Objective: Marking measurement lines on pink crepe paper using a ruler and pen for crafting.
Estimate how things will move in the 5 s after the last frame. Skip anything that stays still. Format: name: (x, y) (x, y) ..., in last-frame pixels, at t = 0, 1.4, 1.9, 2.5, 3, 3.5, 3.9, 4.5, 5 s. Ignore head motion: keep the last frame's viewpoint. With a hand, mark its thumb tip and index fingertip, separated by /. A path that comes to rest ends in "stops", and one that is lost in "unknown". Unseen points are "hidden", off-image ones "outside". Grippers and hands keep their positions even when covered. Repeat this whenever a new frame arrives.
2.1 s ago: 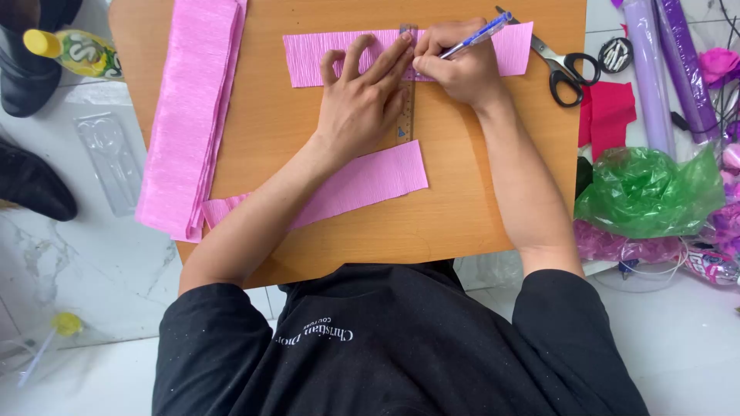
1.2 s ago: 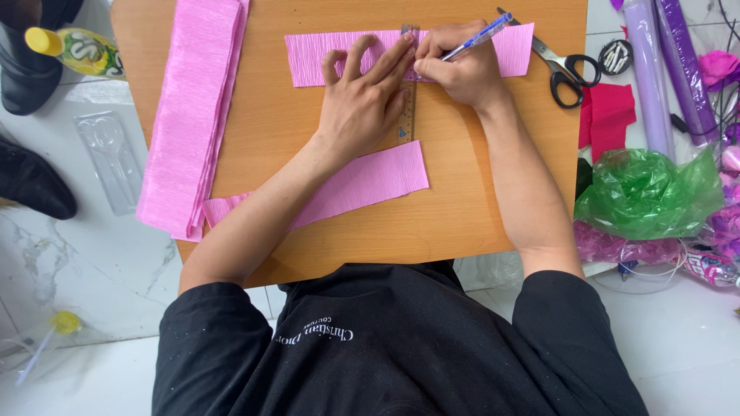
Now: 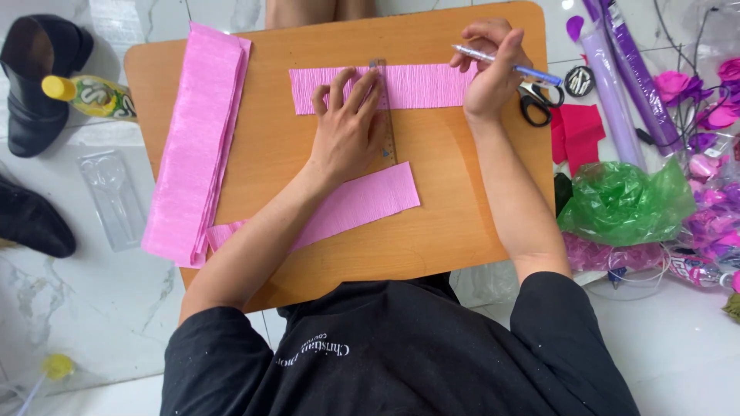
blue ballpoint pen: (506, 65) (436, 108) (443, 111) (440, 110) (441, 112) (450, 106) (460, 95) (436, 107) (428, 116)
clear plastic ruler: (384, 113) (433, 94) (434, 95) (428, 100) (429, 102) (431, 101) (427, 103) (419, 99) (418, 100)
pink crepe paper strip: (339, 209) (339, 209) (339, 209) (339, 209) (339, 209) (362, 214) (355, 216) (309, 221) (309, 221)
left hand: (377, 117)/(376, 82) (397, 90)/(391, 63) (401, 82)/(394, 69) outside/(76, 15) (70, 321)/(181, 294) (352, 257)/(348, 213) (340, 231)/(346, 193) (401, 159)/(383, 108) (384, 150)/(363, 103)
right hand: (519, 39)/(473, 35) (430, 95)/(433, 87) (424, 103)/(436, 92) (414, 104)/(430, 95) (416, 106)/(429, 97) (417, 98)/(432, 84) (452, 74)/(447, 74) (405, 108)/(417, 86) (413, 96)/(418, 92)

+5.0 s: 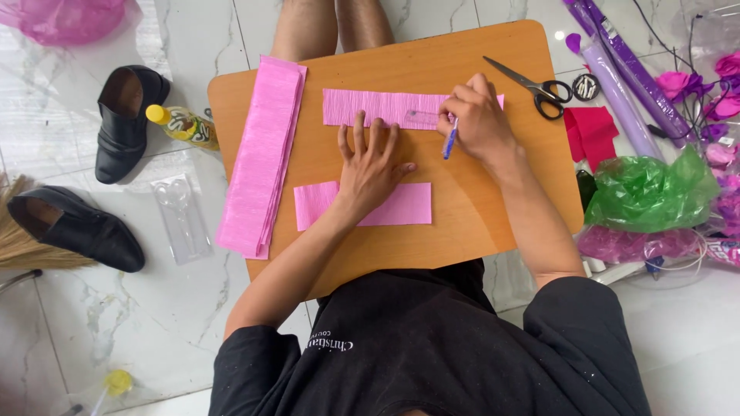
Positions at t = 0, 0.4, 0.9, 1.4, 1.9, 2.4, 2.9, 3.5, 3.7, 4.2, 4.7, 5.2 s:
blue ballpoint pen: (453, 134) (447, 144) (437, 169) stops
clear plastic ruler: (444, 120) (439, 109) (426, 145) (423, 144) stops
pink crepe paper strip: (413, 110) (404, 125) (397, 129) stops
left hand: (413, 167)/(393, 125) (406, 179)/(395, 142) (401, 178)/(385, 153) stops
right hand: (439, 117)/(444, 113) (439, 109)/(442, 104) (416, 150)/(413, 144) stops

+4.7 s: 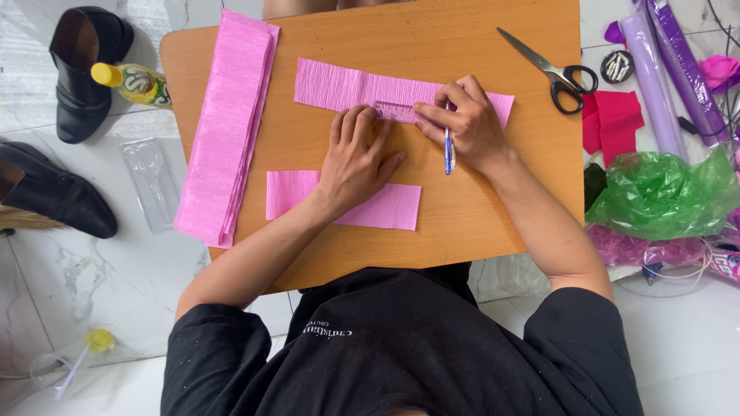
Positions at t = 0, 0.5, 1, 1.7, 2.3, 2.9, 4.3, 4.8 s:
blue ballpoint pen: (447, 140) (447, 140) (447, 140) (447, 139) (453, 83) (421, 69) (422, 70) (416, 85)
left hand: (402, 155)/(388, 118) (401, 154)/(387, 117) (406, 163)/(387, 120) (425, 188)/(405, 124) (428, 194)/(401, 129) (427, 192)/(402, 128) (427, 190)/(400, 126) (422, 178)/(399, 125)
right hand: (418, 122)/(416, 108) (417, 121)/(417, 107) (419, 120)/(417, 107) (418, 120)/(416, 106) (416, 91)/(408, 90) (385, 90)/(388, 89) (384, 89)/(387, 89) (387, 77)/(383, 64)

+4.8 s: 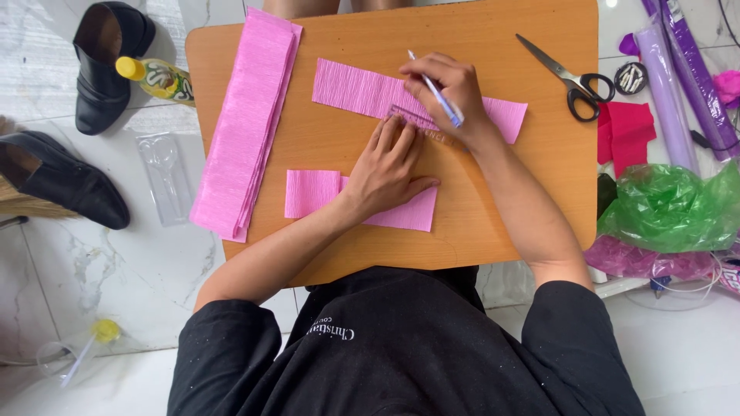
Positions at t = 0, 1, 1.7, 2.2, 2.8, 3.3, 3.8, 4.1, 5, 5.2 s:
clear plastic ruler: (442, 135) (410, 140) (402, 157) (398, 167) (400, 132) (399, 126) stops
pink crepe paper strip: (417, 102) (436, 94) stops
left hand: (436, 183)/(417, 130) (404, 144)/(384, 104) (398, 158)/(386, 104) (404, 167)/(371, 96) (404, 139)/(401, 109) (392, 129)/(394, 91) stops

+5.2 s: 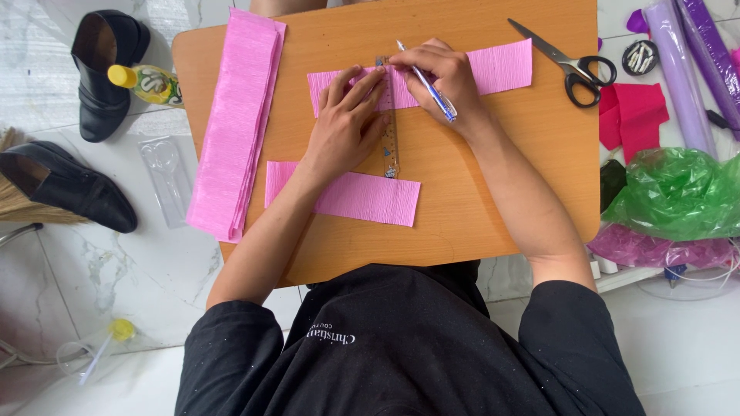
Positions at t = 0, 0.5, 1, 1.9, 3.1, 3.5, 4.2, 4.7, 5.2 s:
blue ballpoint pen: (427, 82) (426, 83) (426, 83) (438, 58) stops
right hand: (403, 71)/(394, 60) (403, 72)/(394, 60) (404, 72)/(394, 60) (402, 62)/(393, 63) (396, 59)/(403, 60) stops

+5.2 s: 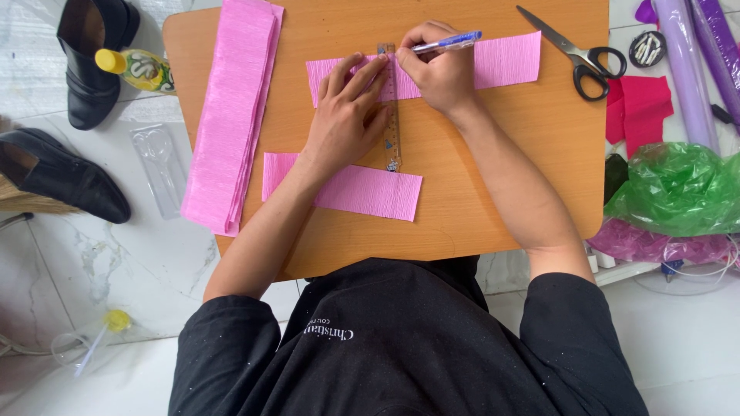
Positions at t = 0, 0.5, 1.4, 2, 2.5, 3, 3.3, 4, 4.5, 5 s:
right hand: (399, 48)/(405, 51) (400, 48)/(404, 52) (399, 53)/(406, 56) (400, 56)/(406, 60) (401, 60)/(407, 62) (401, 59)/(406, 62) (402, 64)/(407, 68) (402, 67)/(408, 69) (402, 69)/(407, 73) (402, 71)/(409, 75)

